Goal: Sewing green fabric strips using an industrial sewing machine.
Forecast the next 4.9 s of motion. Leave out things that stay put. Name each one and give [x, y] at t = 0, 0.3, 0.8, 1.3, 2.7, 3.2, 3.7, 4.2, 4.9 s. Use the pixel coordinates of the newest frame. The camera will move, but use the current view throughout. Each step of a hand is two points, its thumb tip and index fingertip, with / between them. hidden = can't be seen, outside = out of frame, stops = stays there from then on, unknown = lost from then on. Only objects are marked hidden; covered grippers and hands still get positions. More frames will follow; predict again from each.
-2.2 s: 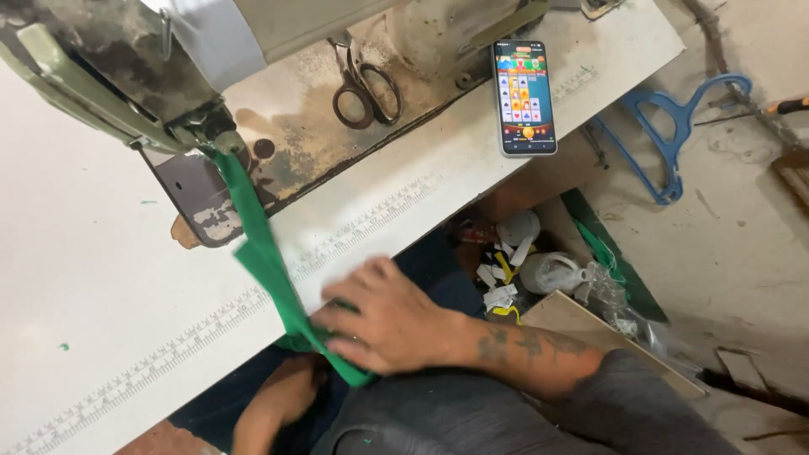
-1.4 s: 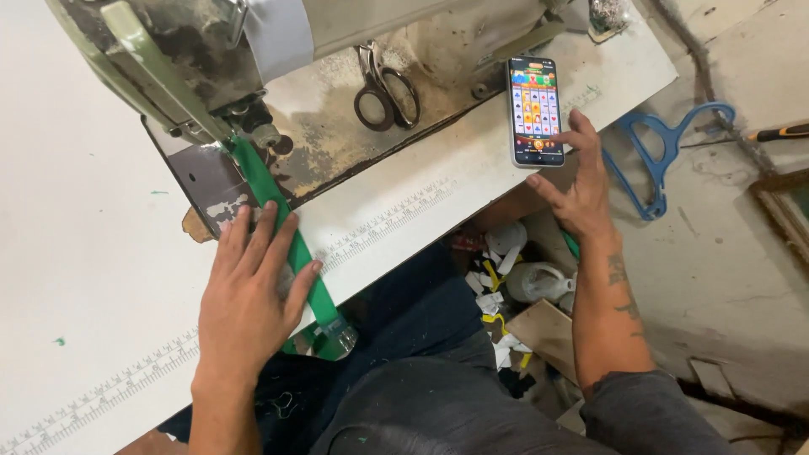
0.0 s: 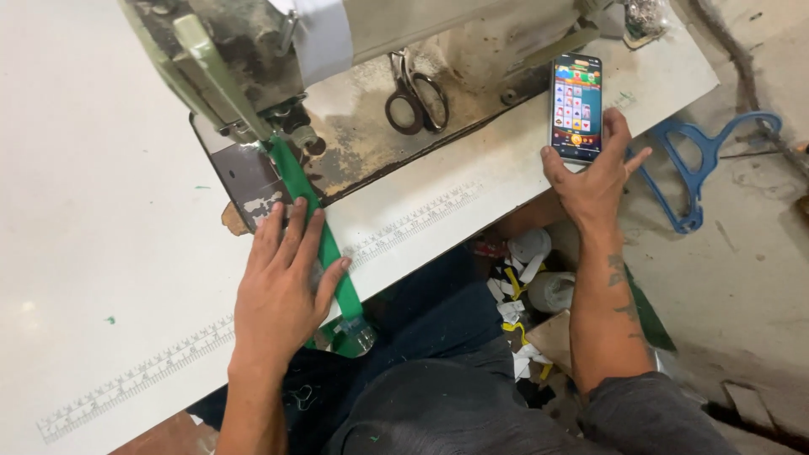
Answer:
green fabric strip: [316, 225] [318, 222] [316, 220] [316, 219] [327, 216] [318, 211] [311, 209] [314, 207] [326, 210]
left hand: [347, 260]/[320, 211] [337, 254]/[314, 208] [331, 246]/[306, 210] [315, 230]/[298, 194] [351, 279]/[328, 229] [348, 281]/[332, 238] [351, 279]/[336, 244] [356, 278]/[335, 230] [360, 286]/[346, 242]
right hand: [546, 153]/[609, 113] [542, 157]/[619, 115] [316, 220]/[285, 163] [329, 238]/[283, 169] [341, 258]/[324, 214] [332, 269]/[306, 210] [346, 269]/[314, 234] [344, 259]/[314, 220] [562, 172]/[588, 135]

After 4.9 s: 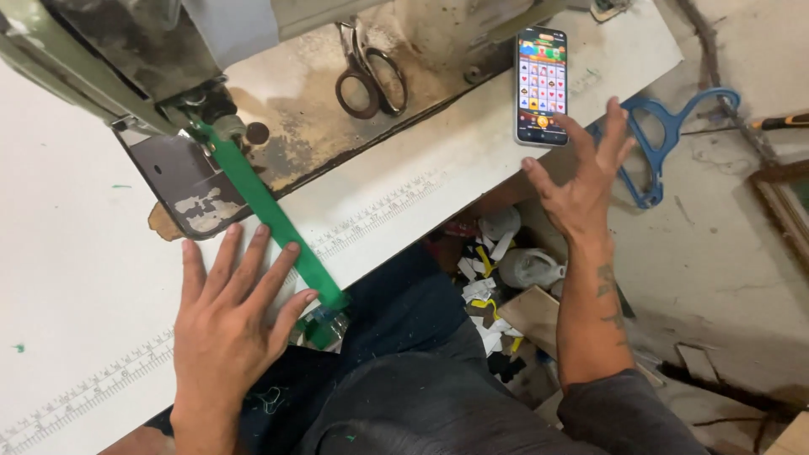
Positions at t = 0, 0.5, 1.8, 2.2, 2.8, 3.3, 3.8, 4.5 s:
green fabric strip: [269, 215] [276, 219] [255, 209] [251, 208] [264, 212] [273, 218] [269, 219] [264, 213]
left hand: [315, 295]/[295, 248] [309, 290]/[293, 249] [299, 287]/[281, 253] [300, 287]/[278, 249] [308, 288]/[288, 242] [307, 290]/[289, 246] [301, 292]/[287, 256] [298, 289]/[285, 258]
right hand: [527, 161]/[553, 121] [319, 248]/[301, 203] [300, 265]/[253, 227] [297, 266]/[250, 226] [311, 269]/[275, 216] [525, 165]/[553, 125] [305, 258]/[278, 211] [294, 276]/[255, 221]

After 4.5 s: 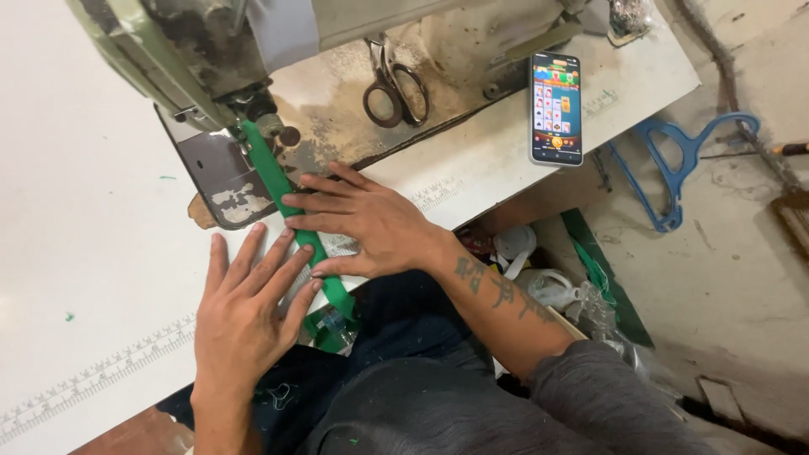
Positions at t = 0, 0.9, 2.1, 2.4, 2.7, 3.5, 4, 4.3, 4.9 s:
right hand: [314, 271]/[283, 217] [534, 171]/[601, 131] [481, 176]/[546, 144] [314, 276]/[285, 219] [316, 278]/[284, 220] [320, 272]/[281, 226] [318, 266]/[280, 222] [310, 271]/[284, 222] [319, 274]/[293, 228]

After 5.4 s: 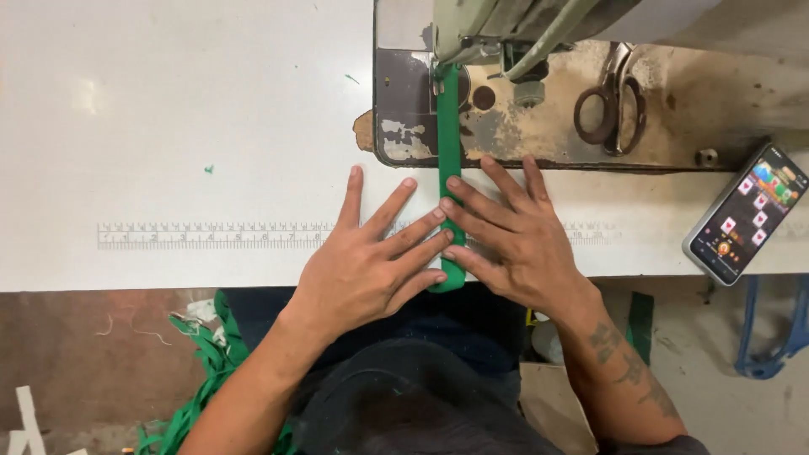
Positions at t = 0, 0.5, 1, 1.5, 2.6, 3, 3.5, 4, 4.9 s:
right hand: [448, 247]/[443, 201] [445, 249]/[440, 200] [446, 247]/[444, 197] [436, 256]/[443, 194] [441, 258]/[448, 204] [444, 252]/[443, 199] [446, 247]/[447, 189] [678, 259]/outside [450, 249]/[472, 190]

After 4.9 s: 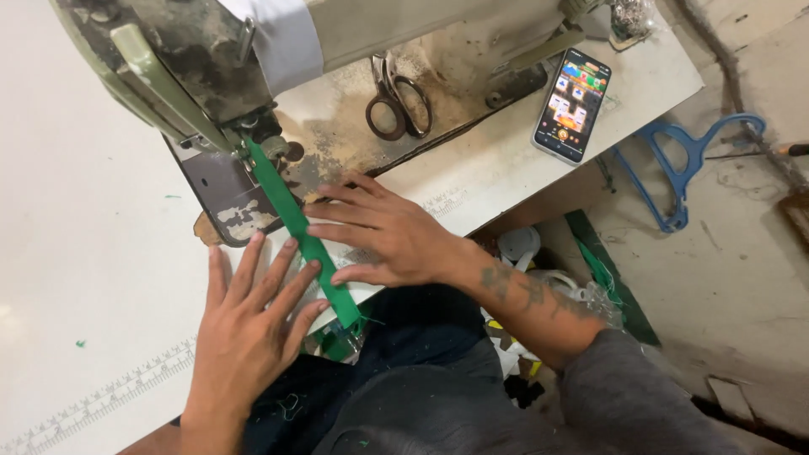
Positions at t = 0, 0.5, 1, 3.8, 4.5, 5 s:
green fabric strip: [298, 230] [291, 226] [287, 223] [314, 244] [313, 223] [311, 233]
left hand: [327, 308]/[319, 265] [340, 314]/[326, 268] [326, 300]/[308, 259] [180, 120]/[173, 94] [302, 218]/[276, 180] [290, 221]/[266, 180]
right hand: [334, 281]/[311, 227] [331, 290]/[287, 245] [322, 271]/[282, 234] [273, 211]/[271, 180] [295, 198]/[264, 165] [281, 202]/[263, 160]

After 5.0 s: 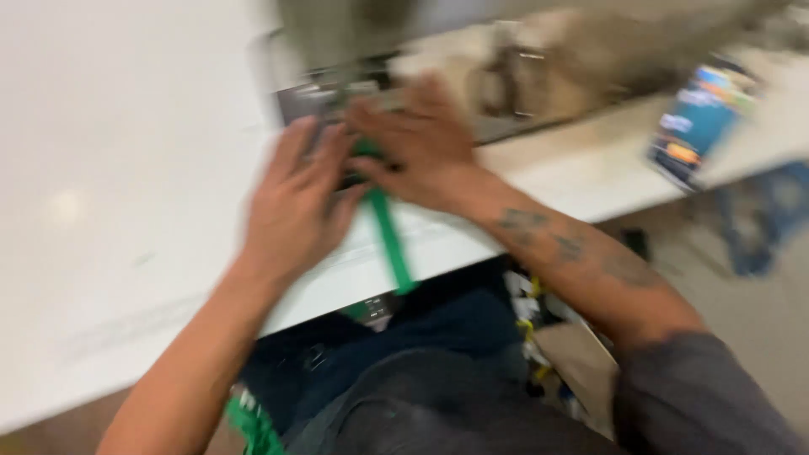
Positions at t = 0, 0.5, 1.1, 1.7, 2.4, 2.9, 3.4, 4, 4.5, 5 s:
green fabric strip: [379, 202] [379, 181] [380, 188] [379, 186] [380, 185] [376, 185] [375, 183] [374, 181] [372, 185] [377, 189]
left hand: [362, 186]/[349, 137] [392, 262]/[392, 221] [394, 262]/[396, 227] [398, 267]/[396, 227] [397, 266]/[389, 235] [399, 264]/[387, 241] [407, 278]/[390, 239] [409, 279]/[393, 235] stops
right hand: [354, 163]/[345, 114] [386, 246]/[370, 188] [381, 247]/[368, 187] [390, 250]/[371, 190] [389, 249]/[373, 190] [395, 251]/[372, 206] [401, 252]/[377, 206] [401, 255]/[375, 209] [398, 253]/[374, 208] [394, 256]/[379, 206]

